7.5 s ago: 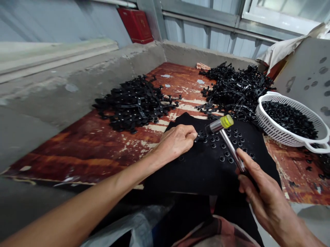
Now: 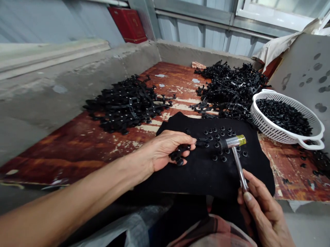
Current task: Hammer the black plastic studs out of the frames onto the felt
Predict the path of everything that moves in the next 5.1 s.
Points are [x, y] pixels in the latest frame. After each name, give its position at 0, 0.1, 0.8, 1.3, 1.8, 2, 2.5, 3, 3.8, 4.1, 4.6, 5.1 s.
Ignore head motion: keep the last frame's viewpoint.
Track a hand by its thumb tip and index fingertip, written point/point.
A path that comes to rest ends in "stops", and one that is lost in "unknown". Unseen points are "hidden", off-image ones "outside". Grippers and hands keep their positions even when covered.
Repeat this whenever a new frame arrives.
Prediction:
small mallet with yellow tip: [240, 171] [240, 171] [240, 171] [240, 171] [239, 171] [240, 160] [233, 152] [248, 160] [251, 170] [249, 170] [247, 170] [239, 155]
black plastic branched frame: [186, 147] [186, 147] [186, 148] [186, 147] [186, 148] [186, 149] [187, 149] [187, 144] [197, 143] stops
left hand: [200, 142]/[193, 144] [199, 141]/[193, 145] [199, 142]/[194, 145] [199, 141]/[195, 144] [197, 142]/[194, 146] [198, 143]/[193, 147] [197, 144]/[193, 149] [194, 137]/[190, 146] [202, 141]/[188, 147] [201, 141]/[187, 148] [200, 143]/[187, 148] [196, 142]/[186, 146]
right hand: [247, 192]/[242, 173] [246, 192]/[241, 173] [246, 193]/[241, 173] [246, 193]/[240, 173] [245, 195]/[240, 173] [251, 192]/[247, 163] [251, 188]/[239, 157] [256, 192]/[255, 161] [259, 195]/[252, 172] [257, 195]/[250, 173] [254, 195]/[249, 173] [250, 179]/[242, 154]

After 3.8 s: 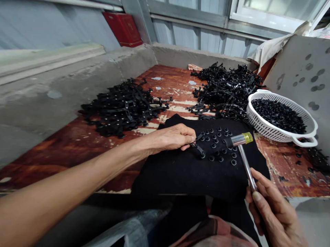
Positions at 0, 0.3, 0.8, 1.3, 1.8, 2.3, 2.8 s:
small mallet with yellow tip: [247, 169] [245, 168] [244, 169] [235, 155] [223, 143] [222, 144] [246, 141]
left hand: [198, 142]/[185, 148] [197, 142]/[184, 149] [197, 144]/[184, 149] [193, 143]/[183, 147] [192, 143]/[183, 148] [189, 144]/[183, 147] [192, 142]/[180, 147]
right hand: [255, 193]/[249, 171] [253, 193]/[247, 172] [251, 194]/[246, 172] [246, 178]/[237, 153] [239, 162]/[225, 143] [241, 166]/[225, 145] [252, 160]/[245, 138]

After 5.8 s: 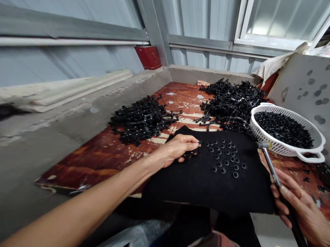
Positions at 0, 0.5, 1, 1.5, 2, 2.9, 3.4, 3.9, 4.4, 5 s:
small mallet with yellow tip: [273, 172] [272, 172] [272, 171] [273, 171] [273, 171] [225, 146] [223, 147] [226, 145] [228, 147] [225, 177]
black plastic branched frame: [190, 153] [194, 151] [194, 152] [195, 152] [195, 152] [197, 151] [196, 151] [197, 151] [194, 150] [185, 164]
left hand: [203, 148]/[199, 148] [205, 146]/[203, 147] [205, 146]/[203, 148] [206, 146]/[202, 147] [204, 146]/[202, 148] [203, 145]/[202, 148] [201, 145]/[201, 148] [202, 146]/[199, 149] [195, 147]/[194, 148] [182, 142]/[177, 141]
right hand: [279, 185]/[272, 170] [278, 184]/[272, 171] [278, 183]/[273, 171] [278, 184]/[273, 170] [279, 185]/[273, 171] [241, 167]/[226, 147] [242, 168]/[228, 148] [244, 170]/[228, 146] [241, 170]/[229, 148] [240, 197]/[225, 174]

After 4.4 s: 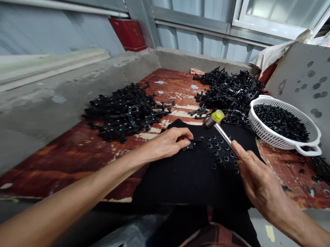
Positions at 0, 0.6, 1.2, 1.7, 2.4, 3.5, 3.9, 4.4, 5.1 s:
small mallet with yellow tip: [229, 142] [225, 174] [249, 166] [256, 169] stops
black plastic branched frame: [190, 145] [182, 161] [196, 149] [200, 146] stops
left hand: [192, 142]/[191, 143] [177, 137]/[171, 136] [194, 144]/[193, 144] [202, 140]/[201, 142] stops
right hand: [243, 166]/[230, 144] [242, 193]/[225, 170] [260, 187]/[252, 168] [266, 189]/[259, 172] [265, 188]/[259, 171] [264, 189]/[258, 170] [263, 190]/[258, 171] stops

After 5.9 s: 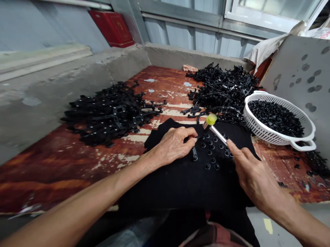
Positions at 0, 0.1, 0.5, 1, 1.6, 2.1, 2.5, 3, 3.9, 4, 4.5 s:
small mallet with yellow tip: [225, 141] [223, 142] [227, 140] [226, 143] [252, 157] [253, 159] [253, 159] [253, 159] [251, 159] [242, 158] [236, 149]
black plastic branched frame: [194, 148] [194, 148] [195, 149] [191, 147] [173, 148] [181, 149] [183, 158] [183, 159] stops
left hand: [195, 138]/[196, 142] [195, 139]/[196, 142] [195, 141]/[196, 144] [189, 142]/[192, 144] [166, 140]/[166, 132] [190, 146]/[185, 144] [199, 153]/[193, 150] stops
right hand: [242, 163]/[227, 143] [241, 163]/[227, 143] [243, 163]/[228, 141] [244, 165]/[229, 144] [257, 172]/[253, 155] [257, 171]/[252, 154] [257, 170]/[252, 154] [257, 171]/[253, 154] [254, 172]/[249, 154] [250, 175]/[244, 154] [248, 177]/[236, 151]

